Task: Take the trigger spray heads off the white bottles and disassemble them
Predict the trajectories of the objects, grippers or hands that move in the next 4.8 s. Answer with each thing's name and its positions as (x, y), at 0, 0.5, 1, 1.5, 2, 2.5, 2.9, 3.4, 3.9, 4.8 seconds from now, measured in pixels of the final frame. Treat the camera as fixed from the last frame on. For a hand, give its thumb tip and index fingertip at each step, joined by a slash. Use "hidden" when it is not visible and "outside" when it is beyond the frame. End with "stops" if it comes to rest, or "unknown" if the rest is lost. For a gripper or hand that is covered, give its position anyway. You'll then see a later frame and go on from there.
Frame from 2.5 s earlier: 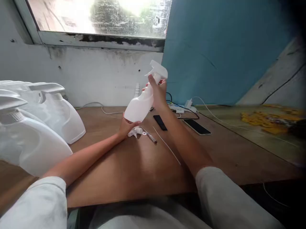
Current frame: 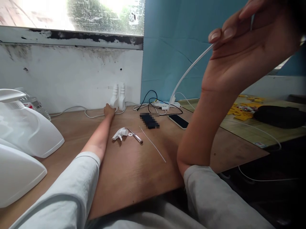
white trigger spray head: hidden hidden (188, 18) (123, 117) (114, 134) (113, 136) (113, 137) (114, 137) (117, 138) (114, 138)
small screwdriver: (137, 137) (137, 137) (137, 137) (137, 137) (137, 137) (137, 126) (135, 124) (132, 138) (128, 138) (133, 135)
thin white dip tube: hidden hidden (172, 87) (164, 127) (150, 146) stops
left hand: (116, 109)/(110, 106) (118, 107)/(114, 108) (116, 104)/(114, 103) (118, 108)/(127, 118) (112, 129)/(114, 125) (117, 127)/(115, 130) (118, 127)/(116, 131) (119, 128)/(117, 132) (120, 129)/(120, 131) (119, 129)/(117, 131)

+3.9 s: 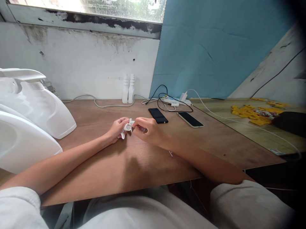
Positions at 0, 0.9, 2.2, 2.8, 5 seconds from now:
white trigger spray head: (127, 128) (124, 127) (125, 128) (125, 124) (119, 124)
small screwdriver: (140, 128) (145, 126) (145, 121) (145, 122) (144, 127)
left hand: (131, 120)/(130, 122) (130, 120)/(127, 122) (130, 119)/(128, 121) (126, 117)/(125, 119) (120, 115)/(120, 117)
right hand: (137, 127)/(137, 130) (145, 125)/(140, 126) (144, 120)/(142, 122) (142, 121)/(140, 123) (75, 190)/(77, 188)

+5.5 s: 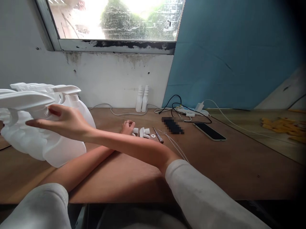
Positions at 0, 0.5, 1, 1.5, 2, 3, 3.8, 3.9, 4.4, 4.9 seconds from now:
white plastic bottle: (58, 145) (160, 113) (146, 112) (146, 116) (129, 98) (134, 98) stops
white trigger spray head: (28, 102) (190, 57) (167, 67) (160, 72) outside (238, 32) (144, 128) (144, 130) (140, 139) (139, 139)
small screwdriver: (158, 136) (158, 136) (158, 136) (158, 136) (158, 136) (158, 136) (158, 136) (158, 136) (158, 136) (168, 125)
thin white dip tube: hidden hidden hidden hidden (223, 70) (202, 94) (198, 136) (193, 137) (183, 157) (183, 157)
left hand: (134, 123)/(133, 124) (134, 115)/(139, 110) (152, 130)/(150, 102) (150, 131)/(150, 108) (136, 103)/(129, 95) (138, 105)/(134, 102) (147, 128)/(149, 131) (148, 130)/(148, 133) (142, 131)/(141, 138) (142, 130)/(141, 138)
right hand: (30, 119)/(46, 124) (166, 63)/(168, 70) (160, 76)/(145, 78) (160, 79)/(154, 71) outside (231, 48)/(229, 43) (146, 133)/(148, 134) (146, 136)/(150, 136) (160, 127)/(157, 124) (161, 125)/(165, 126)

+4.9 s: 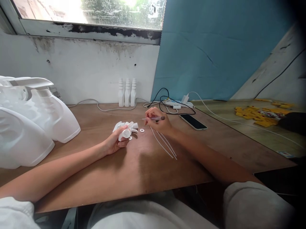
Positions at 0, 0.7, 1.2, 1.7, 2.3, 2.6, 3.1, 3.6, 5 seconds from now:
white trigger spray head: (125, 134) (126, 133) (124, 132) (124, 133) (124, 131) (124, 132) (125, 132) (115, 116) (110, 126)
small screwdriver: (154, 118) (143, 144) (143, 145) (145, 145) (145, 127) (144, 126) (144, 127) (152, 123) (147, 129)
left hand: (128, 125)/(127, 133) (129, 125)/(126, 134) (127, 124)/(124, 133) (127, 125)/(124, 134) (127, 124)/(124, 133) (128, 124)/(124, 133) (131, 127)/(127, 131) (121, 117)/(118, 119) unknown
right hand: (147, 119)/(151, 119) (134, 140)/(140, 143) (133, 142)/(138, 146) (135, 143)/(142, 147) (139, 124)/(142, 129) (139, 121)/(141, 126) (139, 123)/(142, 127) (143, 121)/(147, 124) (152, 129)/(148, 131)

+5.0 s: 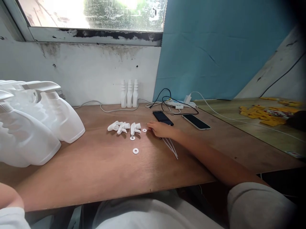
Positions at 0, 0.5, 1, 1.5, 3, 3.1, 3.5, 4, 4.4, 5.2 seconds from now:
white plastic bottle: (28, 137) (83, 132) (145, 126) (140, 111) (110, 93) (110, 93) (117, 94) stops
white trigger spray head: (5, 98) (59, 92) (144, 82) (167, 55) outside outside (285, 1) (241, 12) (138, 105) (125, 133)
small screwdriver: (150, 129) (156, 132) stops
thin white dip tube: hidden hidden hidden hidden (221, 73) (214, 73) (209, 71) (189, 81) (185, 97) (178, 122)
right hand: (154, 129)/(151, 131) (150, 124)/(144, 123) (137, 96)/(133, 91) (152, 72)/(154, 68) outside/(246, 12) outside/(248, 11) (279, 7)/outside (220, 33)/(207, 32) (142, 108)/(146, 113) (140, 128)/(149, 128)

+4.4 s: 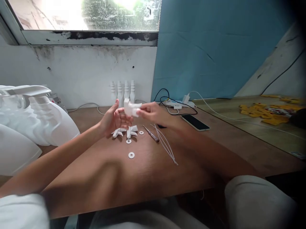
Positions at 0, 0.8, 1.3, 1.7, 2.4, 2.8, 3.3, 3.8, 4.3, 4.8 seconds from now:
white trigger spray head: (131, 108) (120, 136) (120, 139) (118, 140) (119, 141) (121, 141) (120, 140) (120, 142) (119, 140) (116, 137)
small screwdriver: (152, 135) (152, 134) (152, 134) (142, 123) (146, 134) (143, 146) (138, 154) (141, 140) stops
thin white dip tube: (180, 97) (174, 124) hidden hidden hidden (174, 147) stops
left hand: (121, 100)/(130, 111) (119, 139)/(122, 131) (122, 129)/(127, 134) (123, 129)/(125, 133) (123, 130)/(123, 133) (126, 131)/(124, 134) (124, 130)/(124, 133) (126, 131)/(124, 135) (125, 131)/(123, 135) (121, 130)/(124, 133)
right hand: (135, 111)/(140, 116) (136, 131)/(145, 131) (147, 130)/(153, 132) (143, 126)/(142, 126) (141, 135)/(146, 137) (137, 145)/(145, 150) (133, 152)/(139, 155) (134, 139)/(143, 145) (137, 133)/(147, 138) (138, 136)/(145, 142)

